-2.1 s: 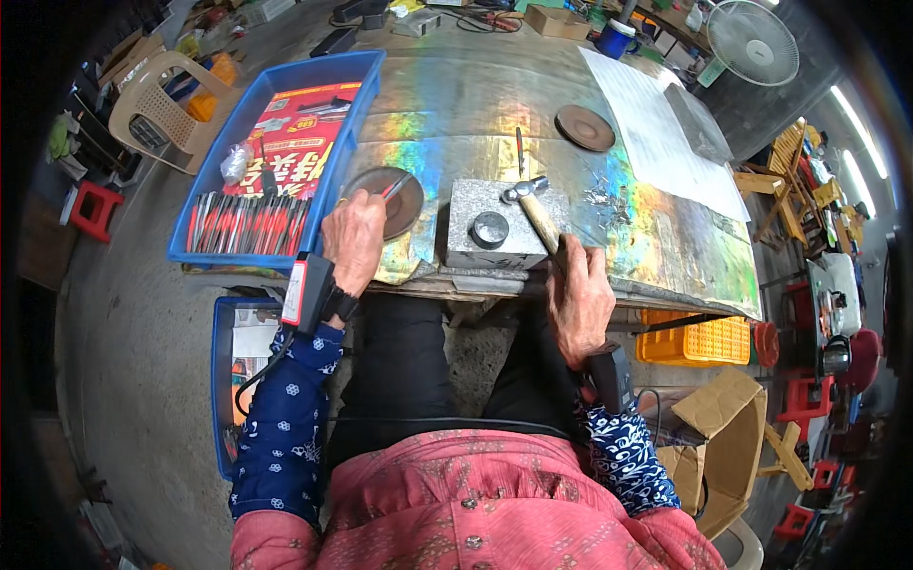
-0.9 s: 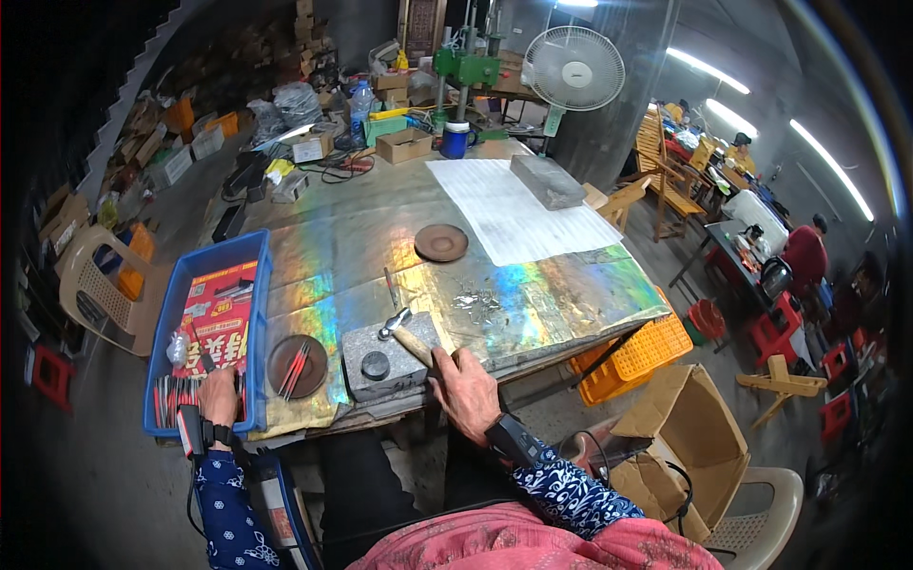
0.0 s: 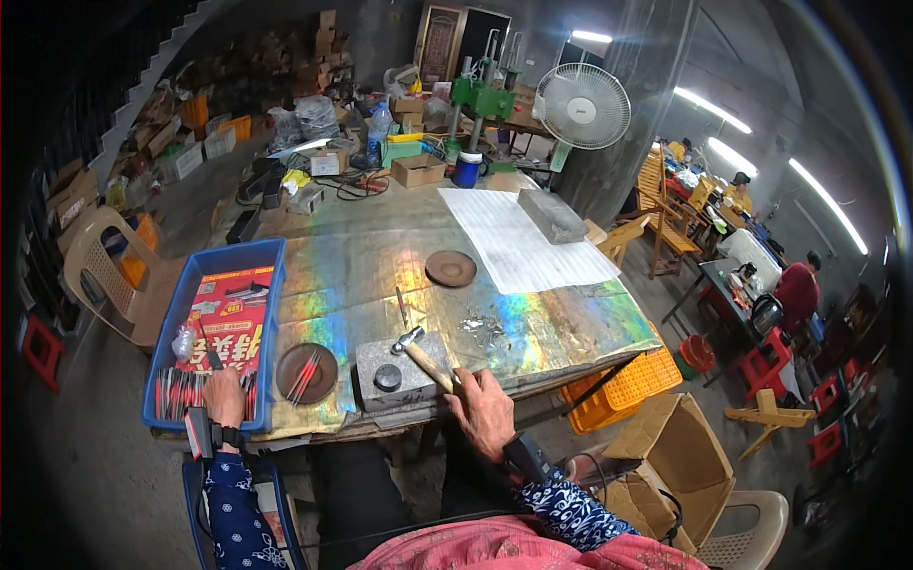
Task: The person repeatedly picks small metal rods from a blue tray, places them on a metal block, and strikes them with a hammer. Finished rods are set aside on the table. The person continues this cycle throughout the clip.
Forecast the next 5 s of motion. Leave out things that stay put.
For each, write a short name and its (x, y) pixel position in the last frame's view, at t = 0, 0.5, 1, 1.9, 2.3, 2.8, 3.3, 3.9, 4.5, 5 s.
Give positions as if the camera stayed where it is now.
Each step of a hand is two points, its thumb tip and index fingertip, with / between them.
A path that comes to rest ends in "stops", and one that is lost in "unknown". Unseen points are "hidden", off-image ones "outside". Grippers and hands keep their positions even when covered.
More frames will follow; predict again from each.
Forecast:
red-handled metal rod: hidden hidden hidden (309, 361) (354, 369) (359, 369) (365, 376) (355, 378) (362, 395) (362, 398)
small metal bit: hidden hidden hidden hidden hidden hidden hidden (459, 380) (405, 414) (408, 416)
left hand: (230, 384)/(231, 384) (231, 380)/(229, 379) (231, 377)/(228, 375) (308, 355)/(301, 338) (354, 366)/(349, 352) (365, 372)/(361, 364) (372, 383)/(365, 373) (371, 385)/(370, 378) (371, 401)/(374, 390) (375, 403)/(375, 395)
right hand: (451, 397)/(460, 372) (454, 397)/(462, 371) (454, 396)/(462, 369) (497, 364)/(500, 355) (485, 353)/(485, 343) (481, 346)/(481, 345) (488, 351)/(493, 342) (465, 386)/(463, 377) (415, 417)/(414, 412) (413, 419)/(420, 419)

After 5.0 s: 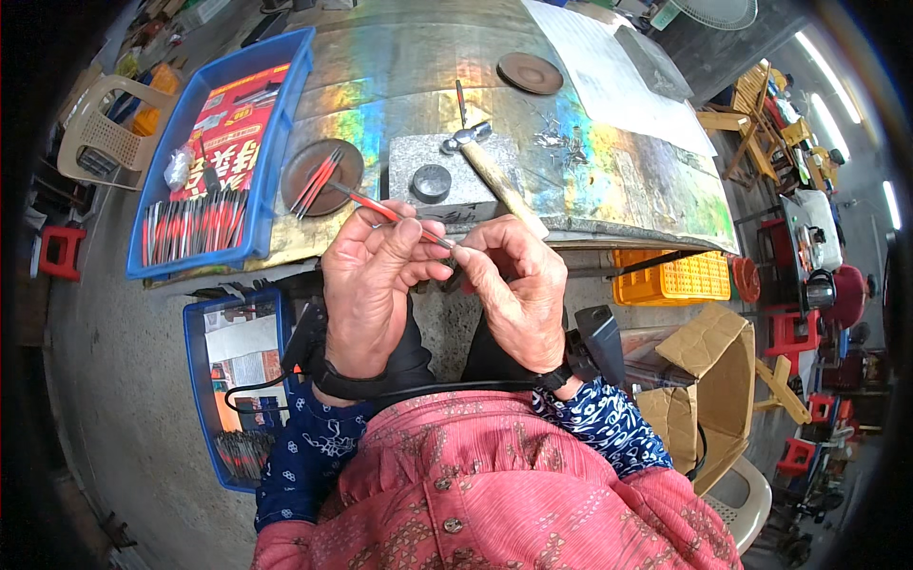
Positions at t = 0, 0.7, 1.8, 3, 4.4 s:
ball-peen hammer with wooden handle: (492, 177) (492, 177) (487, 171) (512, 132) (494, 169)
red-handled metal rod: (388, 212) (388, 204) (408, 151) (441, 158) (308, 192)
left hand: (406, 222)/(408, 209) (406, 212)/(408, 199) (425, 168)/(422, 158) (437, 176)/(430, 163) (311, 208)/(305, 194)
right hand: (460, 252)/(469, 253) (450, 243)/(460, 238) (510, 219)/(518, 186) (563, 199)/(561, 163) (528, 215)/(528, 176)

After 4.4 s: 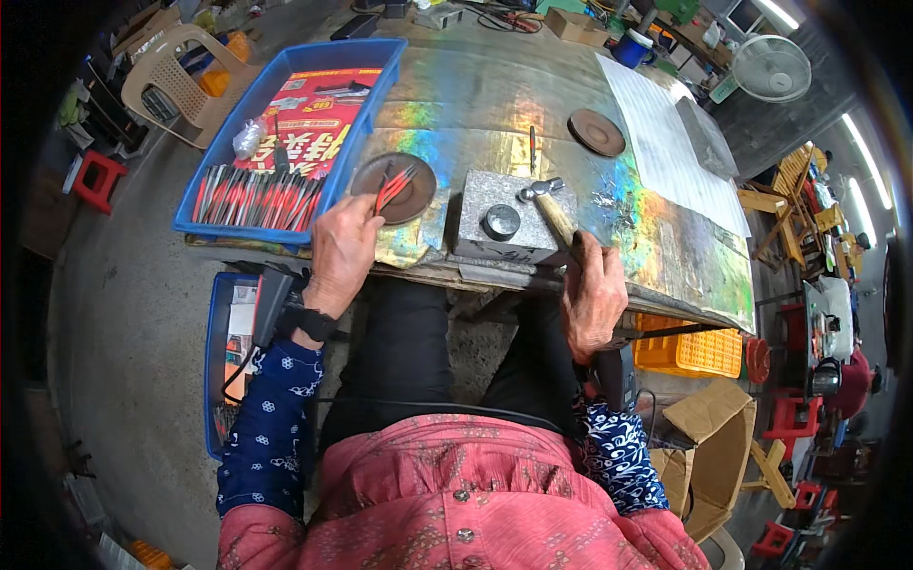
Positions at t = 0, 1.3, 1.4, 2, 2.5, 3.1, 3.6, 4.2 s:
red-handled metal rod: hidden hidden hidden (286, 173) (276, 168) (269, 147) (279, 156) (427, 184)
left hand: (379, 214)/(376, 200) (296, 195)/(293, 193) (294, 192)/(293, 193) (286, 175)/(284, 166) (273, 174)/(271, 159) (271, 174)/(269, 160) (271, 172)/(267, 162) (436, 187)/(437, 175)
right hand: (575, 267)/(583, 232) (565, 263)/(579, 234) (564, 263)/(579, 234) (592, 256)/(600, 245) (622, 255)/(626, 246) (620, 243)/(625, 248) (617, 246)/(621, 250) (621, 257)/(623, 248)

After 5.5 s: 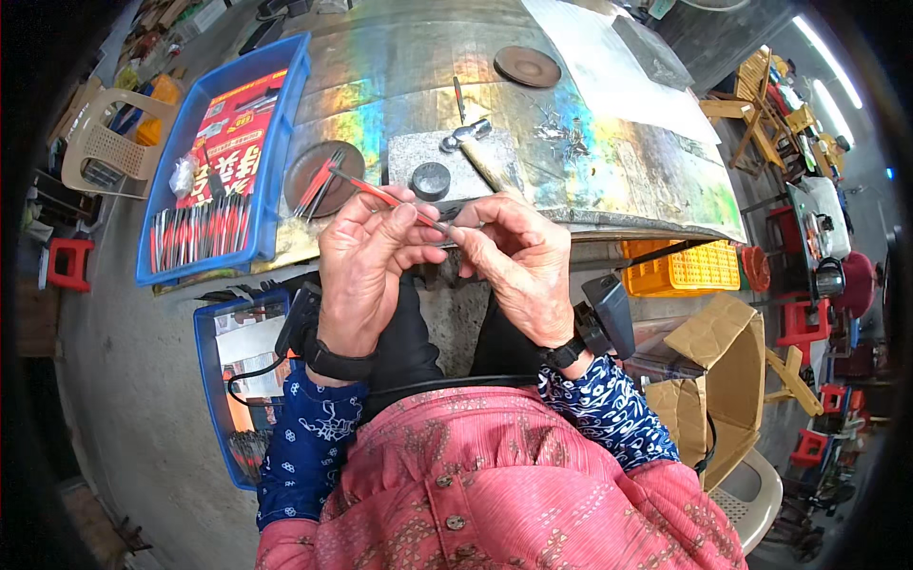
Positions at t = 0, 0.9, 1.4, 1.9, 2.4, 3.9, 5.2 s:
ball-peen hammer with wooden handle: (488, 170) (488, 170) (488, 170) (486, 171) (484, 170) (572, 71) (497, 166)
red-handled metal rod: (388, 198) (383, 207) (373, 179) (399, 147) (403, 149) (440, 161) (311, 172)
small metal bit: (447, 228) (445, 231) (426, 208) hidden hidden hidden hidden
left hand: (400, 206)/(407, 190) (400, 217)/(409, 202) (391, 186)/(397, 177) (414, 160)/(417, 151) (420, 164)/(422, 160) (436, 174)/(432, 161) (333, 186)/(337, 174)
right hand: (460, 236)/(458, 230) (454, 240)/(459, 242) (468, 212)/(476, 204) (509, 215)/(514, 175) (512, 218)/(516, 178) (621, 176)/(626, 114) (524, 214)/(523, 170)

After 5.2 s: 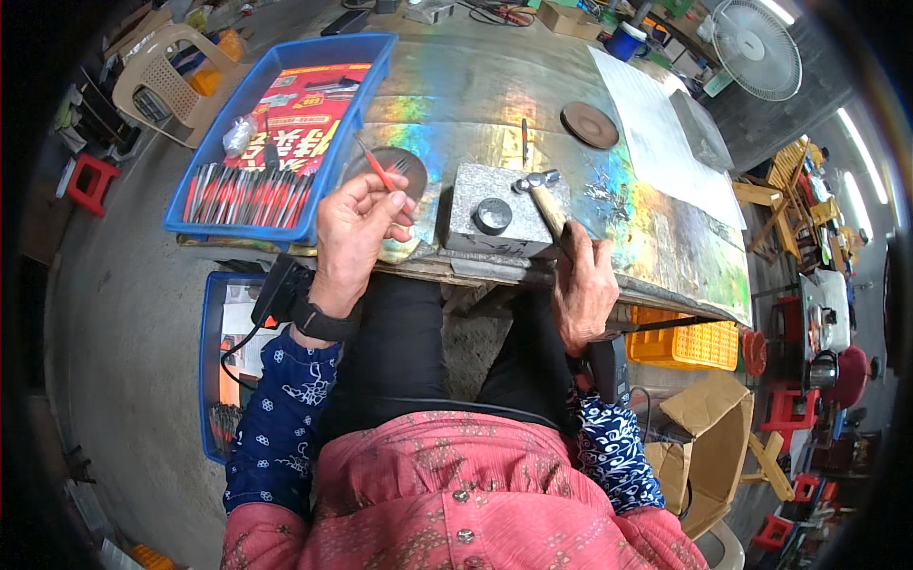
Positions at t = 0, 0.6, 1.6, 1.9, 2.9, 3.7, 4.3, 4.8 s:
red-handled metal rod: hidden hidden hidden hidden (278, 151) (434, 179) (445, 190) (453, 198)
left hand: (399, 193)/(405, 182) (382, 200)/(378, 202) (282, 185)/(285, 162) (279, 191)/(287, 168) (279, 154)/(277, 154) (441, 182)/(442, 176) (451, 205)/(452, 192) (472, 218)/(473, 205)
right hand: (563, 264)/(573, 224) (571, 259)/(588, 227) (580, 246)/(591, 219) (579, 247)/(590, 223) (612, 235)/(615, 227) (608, 235)/(612, 231) (613, 235)/(615, 230) (572, 256)/(569, 244)

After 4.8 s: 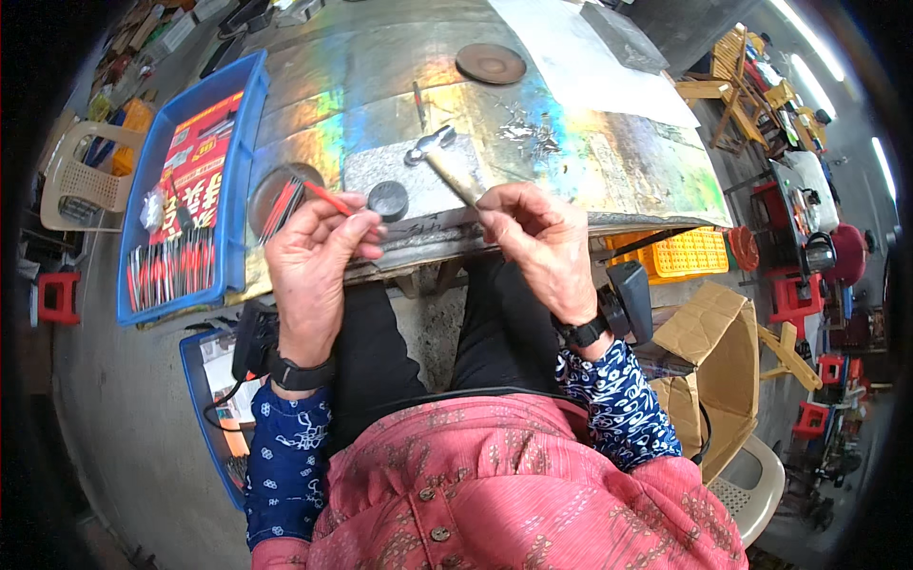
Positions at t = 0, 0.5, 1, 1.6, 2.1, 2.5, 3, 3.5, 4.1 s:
ball-peen hammer with wooden handle: (459, 181) (459, 181) (459, 181) (459, 181) (459, 181) (455, 178) (456, 178) (497, 136) (555, 101)
red-handled metal rod: (337, 202) (347, 227) (349, 229) (349, 238) (338, 207) (344, 167) (357, 170) (390, 181) (397, 180)
small metal bit: (478, 208) (410, 256) (410, 257) (407, 262) (396, 233) hidden hidden hidden hidden
left hand: (362, 216)/(362, 201) (360, 235)/(369, 219) (363, 238)/(371, 221) (365, 247)/(373, 230) (359, 216)/(364, 204) (367, 180)/(367, 168) (378, 187)/(378, 179) (391, 194)/(386, 188) (397, 194)/(391, 179)
right hand: (489, 216)/(482, 204) (426, 265)/(420, 244) (426, 270)/(423, 250) (417, 271)/(423, 261) (410, 240)/(418, 232) (481, 208)/(486, 187) (482, 218)/(486, 181) (524, 190)/(531, 154) (551, 203)/(552, 127)

